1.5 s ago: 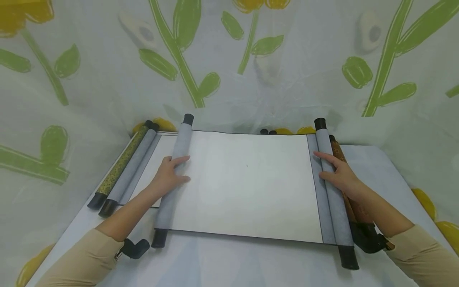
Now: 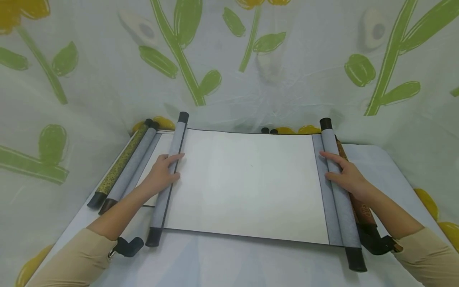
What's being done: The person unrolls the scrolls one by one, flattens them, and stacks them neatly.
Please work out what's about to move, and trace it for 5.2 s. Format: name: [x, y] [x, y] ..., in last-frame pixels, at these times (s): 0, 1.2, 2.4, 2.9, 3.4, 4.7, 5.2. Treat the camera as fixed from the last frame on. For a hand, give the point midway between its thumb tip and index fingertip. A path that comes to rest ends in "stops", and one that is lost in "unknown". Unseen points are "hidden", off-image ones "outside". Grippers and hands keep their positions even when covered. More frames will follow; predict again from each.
gray scroll with black end caps: [248, 185] [249, 184] [226, 170] [216, 164] [215, 170] stops
left hand: [178, 165] [171, 162] [148, 147] [142, 138] [147, 147] [147, 158] [146, 156]
right hand: [323, 163] [326, 163] [306, 151] [295, 147] [290, 154] [291, 164] [289, 162]

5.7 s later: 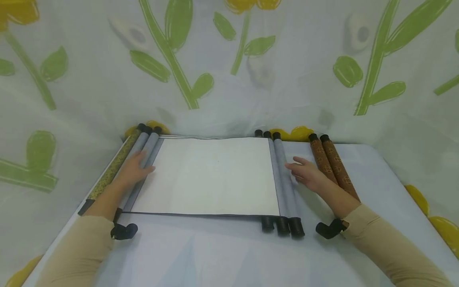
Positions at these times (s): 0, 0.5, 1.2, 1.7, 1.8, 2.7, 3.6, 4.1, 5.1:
left hand: [147, 159] [165, 150] [187, 154] [201, 156] [204, 156] [235, 159] [267, 163] [285, 162] [326, 178]
right hand: [290, 162] [285, 161] [305, 163] [325, 166] [329, 167] [338, 178] unknown

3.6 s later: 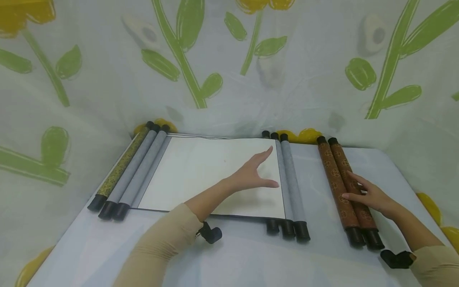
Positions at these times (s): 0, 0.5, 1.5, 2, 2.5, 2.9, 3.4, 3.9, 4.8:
brown patterned scroll: [346, 186] [346, 186] [347, 186] [346, 185] [343, 186] [342, 191] [338, 193] [329, 189] [302, 193]
left hand: [275, 165] [293, 164] [335, 183] [340, 192] [344, 196] [347, 201] [351, 201] [341, 198] [315, 191]

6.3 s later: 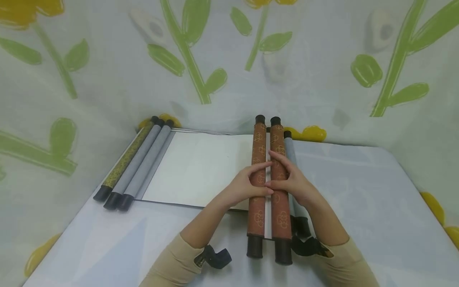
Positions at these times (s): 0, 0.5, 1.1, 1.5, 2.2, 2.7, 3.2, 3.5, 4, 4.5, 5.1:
brown patterned scroll: [269, 183] [267, 183] [266, 181] [266, 179] [266, 175] [265, 175] [265, 173] [267, 173] [266, 170] stops
left hand: [272, 176] [266, 172] [261, 170] [260, 167] [249, 163] [252, 165] [245, 161] [248, 163] [240, 161] [241, 161] [234, 156]
right hand: [267, 167] [268, 165] [273, 164] [274, 163] [285, 160] [282, 163] [284, 163] [286, 163] [292, 159] [291, 160] [300, 155]

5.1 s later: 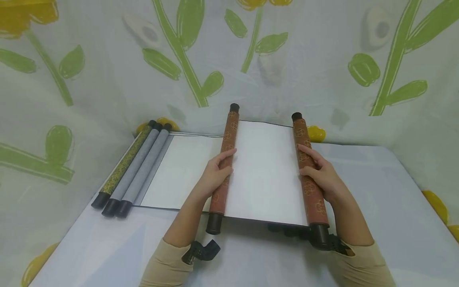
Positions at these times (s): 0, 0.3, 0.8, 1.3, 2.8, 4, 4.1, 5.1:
left hand: [232, 160] [236, 162] [226, 159] [229, 159] [219, 156] [211, 159] [212, 158] [207, 160]
right hand: [299, 156] [295, 159] [303, 156] [302, 158] [310, 158] stops

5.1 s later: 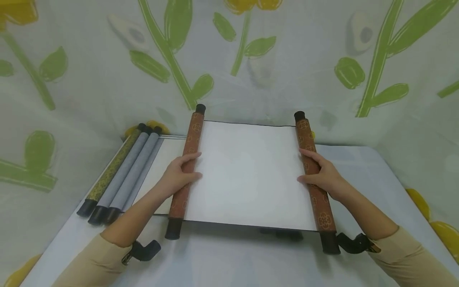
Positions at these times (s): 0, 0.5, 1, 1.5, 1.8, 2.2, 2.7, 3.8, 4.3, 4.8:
brown patterned scroll: [250, 173] [251, 173] [249, 171] [250, 171] [249, 171] [248, 172] [246, 173] [241, 174] stops
left hand: [197, 164] [195, 164] [191, 164] [192, 165] [187, 163] [186, 164] [179, 164] [169, 162] [169, 164] [162, 162]
right hand: [298, 163] [305, 166] [305, 163] [304, 163] [307, 161] [306, 164] [307, 164] [315, 162] [315, 164] [319, 162]

